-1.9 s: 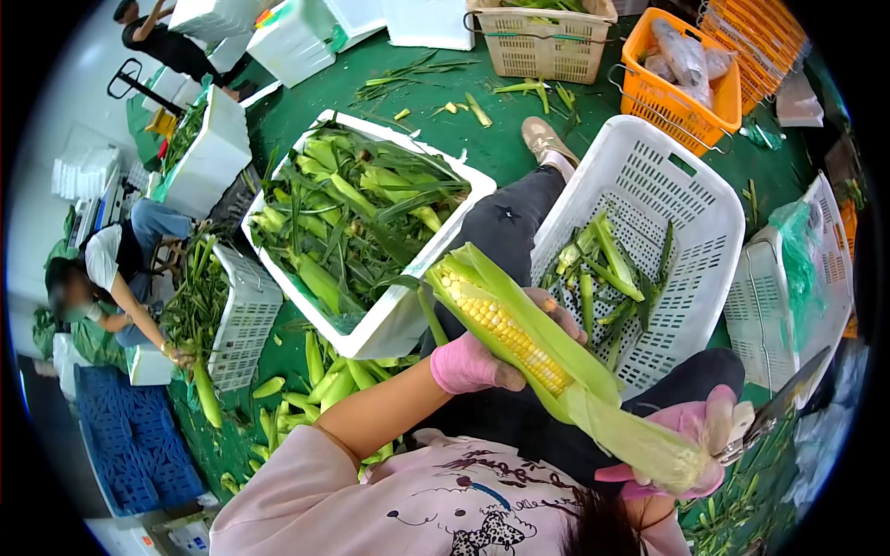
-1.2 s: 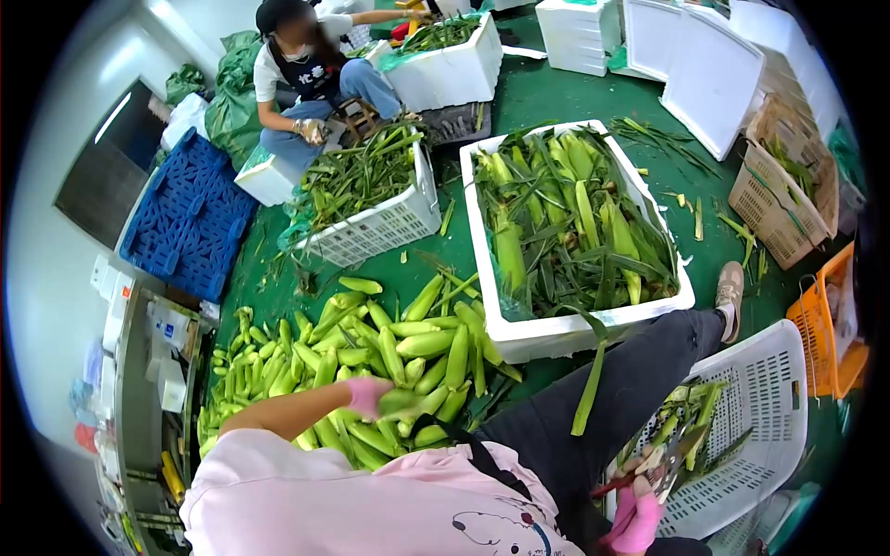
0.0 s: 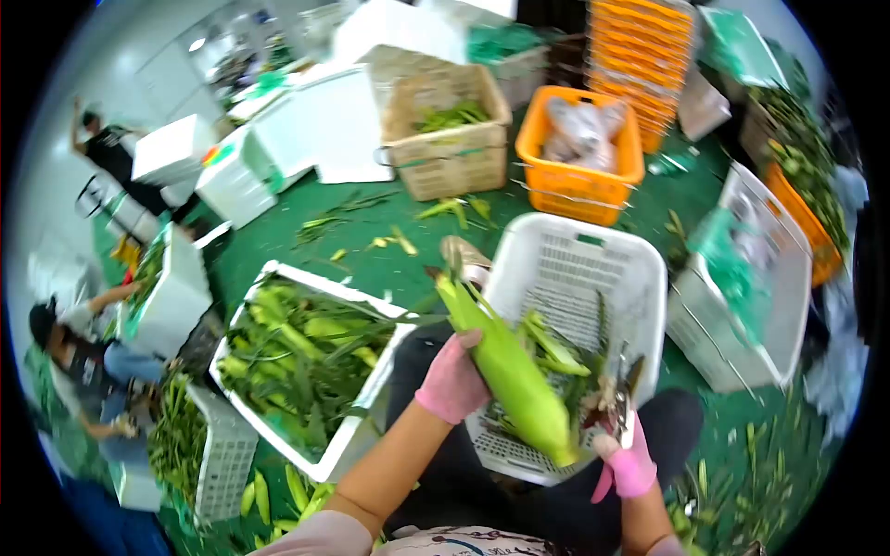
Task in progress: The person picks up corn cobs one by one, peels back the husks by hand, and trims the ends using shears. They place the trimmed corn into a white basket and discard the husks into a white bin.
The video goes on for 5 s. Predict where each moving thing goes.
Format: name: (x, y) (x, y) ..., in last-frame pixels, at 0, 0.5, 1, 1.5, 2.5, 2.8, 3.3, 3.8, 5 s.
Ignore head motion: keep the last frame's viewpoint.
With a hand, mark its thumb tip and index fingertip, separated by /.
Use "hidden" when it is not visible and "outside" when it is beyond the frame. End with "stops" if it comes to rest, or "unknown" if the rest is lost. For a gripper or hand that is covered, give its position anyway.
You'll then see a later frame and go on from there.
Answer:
red-handled shears: (619, 403) (579, 450) (589, 445) (546, 442) (557, 383) (502, 457) (501, 482) (528, 479) (584, 414)
green corn cob: (512, 375) (516, 445) (507, 438) (487, 386) (430, 475) (323, 486) hidden hidden hidden
left hand: (476, 331)/(505, 327) (542, 447)/(541, 457) (521, 429)/(535, 434) (432, 373)/(448, 367) (421, 413)/(478, 422) (314, 449)/(328, 450) outside (338, 332)/(332, 336) (532, 425)/(532, 388)
right hand: (589, 447)/(601, 386) (569, 476)/(566, 444) (575, 482)/(571, 460) (516, 462)/(546, 417) (586, 378)/(561, 381) (519, 431)/(503, 441) (522, 470)/(503, 471) (511, 483)/(494, 474) (570, 439)/(574, 421)

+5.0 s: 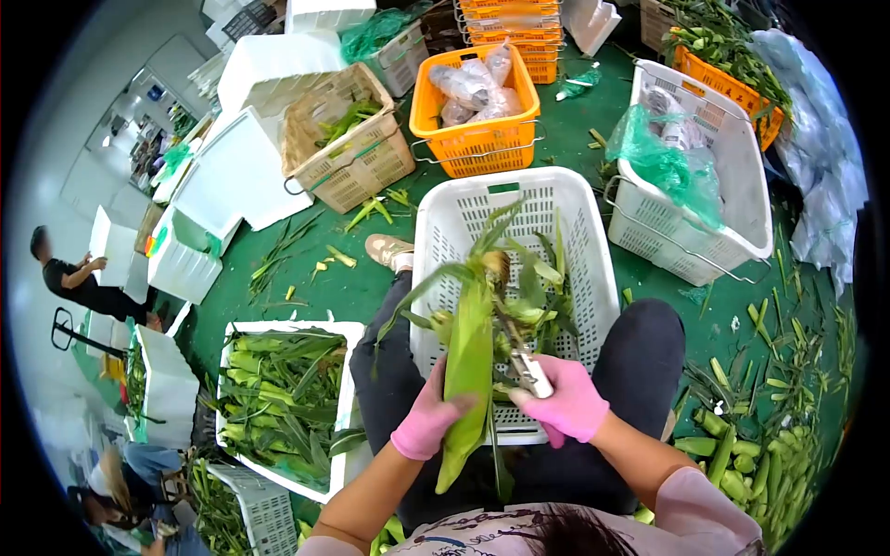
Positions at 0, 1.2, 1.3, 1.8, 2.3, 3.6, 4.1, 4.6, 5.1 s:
red-handled shears: (526, 367) (511, 410) (515, 394) (489, 460) (516, 340) (556, 392) (470, 446) (513, 452) (483, 428)
green corn cob: (469, 368) (420, 330) (436, 348) (426, 392) (399, 443) (464, 421) outside hidden hidden
left hand: (469, 396)/(469, 356) (391, 324)/(407, 304) (400, 341)/(416, 322) (390, 351)/(425, 358) (369, 417)/(436, 404) (479, 462)/(470, 409) outside (315, 357)/(317, 347) (191, 387)/(220, 340)
right hand: (518, 398)/(520, 376) (499, 444)/(492, 409) (497, 424)/(494, 387) (492, 496)/(467, 469) (518, 333)/(501, 337) (522, 434)/(508, 408) (471, 458)/(458, 456) (504, 466)/(487, 459) (481, 457)/(468, 417)

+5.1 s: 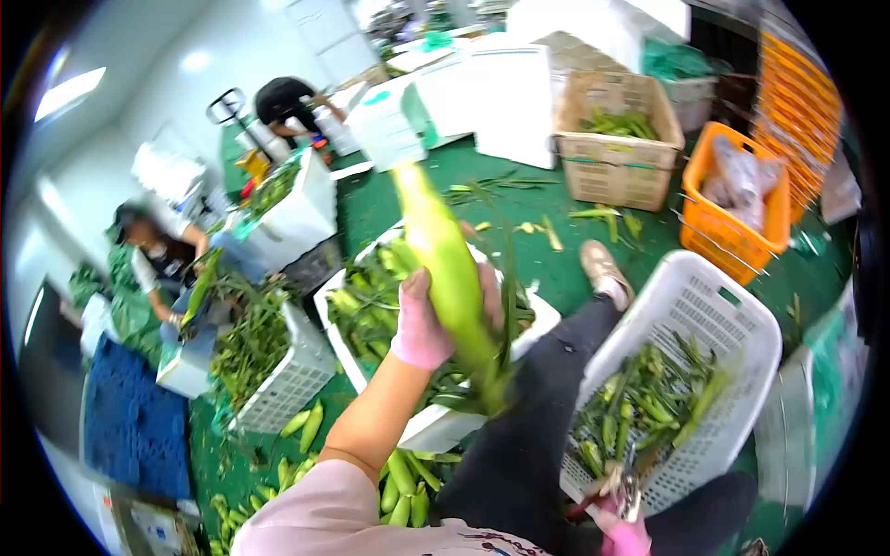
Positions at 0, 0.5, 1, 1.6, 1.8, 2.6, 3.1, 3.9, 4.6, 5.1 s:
red-handled shears: (619, 493) (665, 507) (644, 544) (716, 482) (701, 496) (671, 471) (724, 439) (677, 469) (645, 504) (630, 518)
green corn cob: (448, 278) (638, 482) (623, 495) (678, 424) (672, 430) (592, 330) (671, 430) (635, 491) (598, 473) (584, 477)
left hand: (426, 278)/(484, 251) (637, 482)/(631, 502) (612, 491)/(623, 489) (627, 493)/(632, 393) (613, 478)/(619, 406) (599, 382)/(595, 360) (635, 473)/(648, 428) (619, 482)/(651, 459) (585, 498)/(600, 463) (568, 477)/(586, 493)
right hand: (601, 516)/(610, 475) (649, 527)/(674, 479) outside/(635, 533) (705, 504)/(679, 465) (671, 525)/(663, 479) (665, 488)/(656, 478) (699, 438)/(706, 422) (666, 474)/(650, 460) (627, 522)/(645, 484) (608, 550)/(606, 506)

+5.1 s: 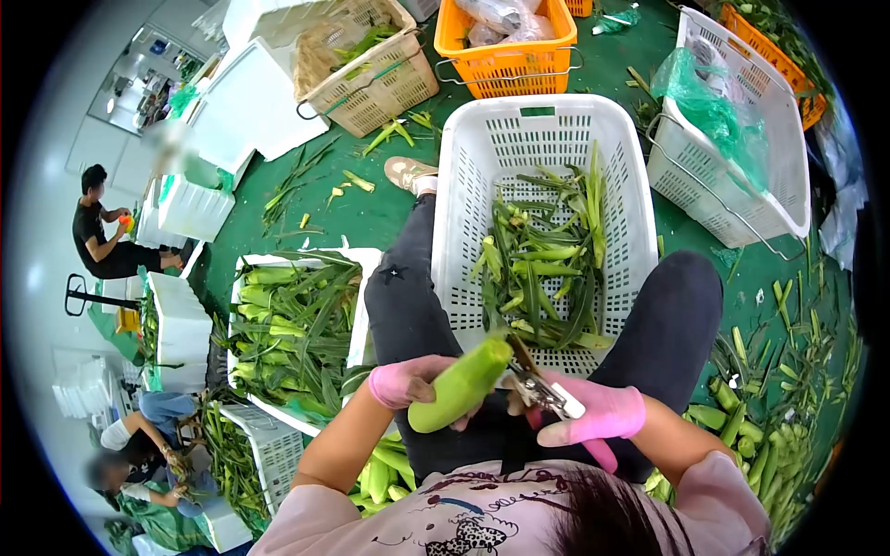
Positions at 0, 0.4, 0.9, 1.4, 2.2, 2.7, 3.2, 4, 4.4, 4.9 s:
red-handled shears: (545, 393) (545, 387) (542, 407) (567, 389) (568, 386) (568, 392) (560, 360) (586, 363) (572, 410) (544, 383)
green corn cob: (459, 385) (364, 469) hidden hidden hidden hidden hidden hidden hidden hidden
green corn cob: hidden hidden (325, 322) (345, 297) (323, 302) (255, 304) (475, 378) (480, 378) (482, 415) (430, 298)
left hand: (428, 400)/(487, 393) (355, 475)/(384, 470) (334, 497)/(333, 494) (359, 315)/(344, 309) (343, 315)/(323, 306) (206, 256)/(245, 237) (496, 324)/(509, 317) (484, 375)/(524, 353) (493, 397)/(538, 407) (373, 284)/(374, 252)
right hand: (544, 441)/(511, 396) (538, 412)/(528, 387) (535, 432)/(521, 406) (565, 417)/(544, 391) (562, 410)/(533, 412) (547, 432)/(534, 385) (545, 400)/(547, 335) (575, 403)/(565, 386) (572, 441)/(552, 409) (537, 423)/(516, 390)

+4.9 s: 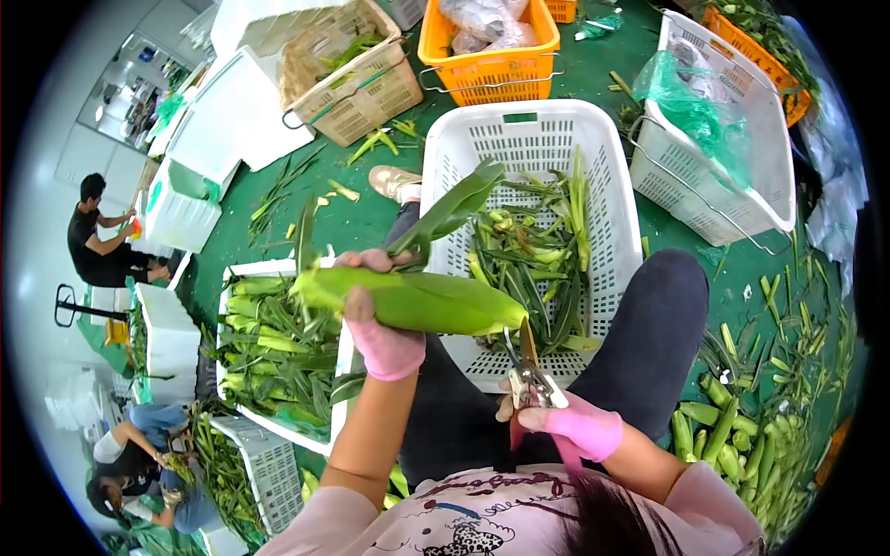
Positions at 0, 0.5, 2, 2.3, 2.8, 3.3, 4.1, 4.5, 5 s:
red-handled shears: (531, 384) (536, 360) (529, 296) (614, 180) (522, 297) (538, 393) (526, 386) (553, 379) (529, 365)
green corn cob: (414, 302) (444, 307) (467, 425) (393, 401) outside hidden hidden hidden hidden
green corn cob: hidden hidden hidden hidden hidden hidden (200, 347) (356, 364) (391, 363)
left hand: (358, 290)/(359, 258) (362, 306)/(378, 293) (463, 363)/(491, 348) (352, 361)/(397, 337) outside (278, 334)/(275, 317) (152, 347)/(146, 332) (331, 315)/(327, 287) (383, 308)/(412, 310)
right hand: (526, 424)/(504, 392) (508, 392)/(521, 337) (490, 331)/(492, 290) (594, 199)/(602, 157) (518, 320)/(512, 293) (547, 402)/(523, 394) (528, 387)/(506, 386) (553, 395)/(530, 379) (519, 393)/(503, 366)

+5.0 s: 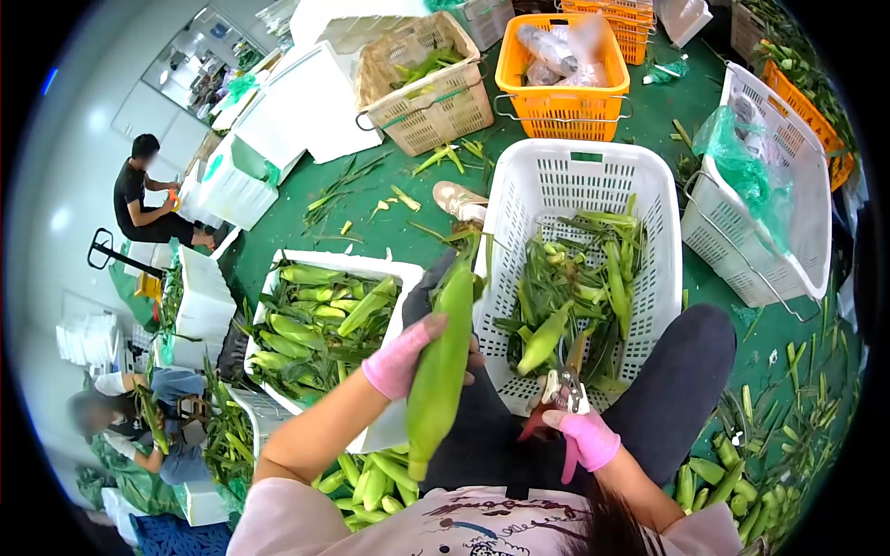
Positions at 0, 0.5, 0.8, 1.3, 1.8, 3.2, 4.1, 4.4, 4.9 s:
red-handled shears: (565, 392) (581, 394) (580, 401) (572, 426) (595, 372) (589, 386) (603, 321) (609, 307) (646, 280)
green corn cob: (439, 368) (480, 399) (489, 403) (486, 288) (521, 315) (540, 351) (545, 343) (554, 359) (447, 344)
left hand: (444, 317)/(467, 323) (513, 391)/(523, 368) (510, 380)/(539, 402) (421, 258)/(453, 240) (440, 309)/(478, 291) (524, 382)/(522, 329) (554, 381)/(540, 315) (548, 398)/(562, 334) (417, 322)/(456, 312)
right hand: (551, 416)/(540, 389) (560, 423)/(571, 358) (562, 431)/(564, 404) (550, 466)/(551, 415) (572, 387)/(597, 343) (568, 414)/(577, 363) (569, 351)/(579, 307) (590, 341)/(587, 304) (621, 297)/(637, 276)

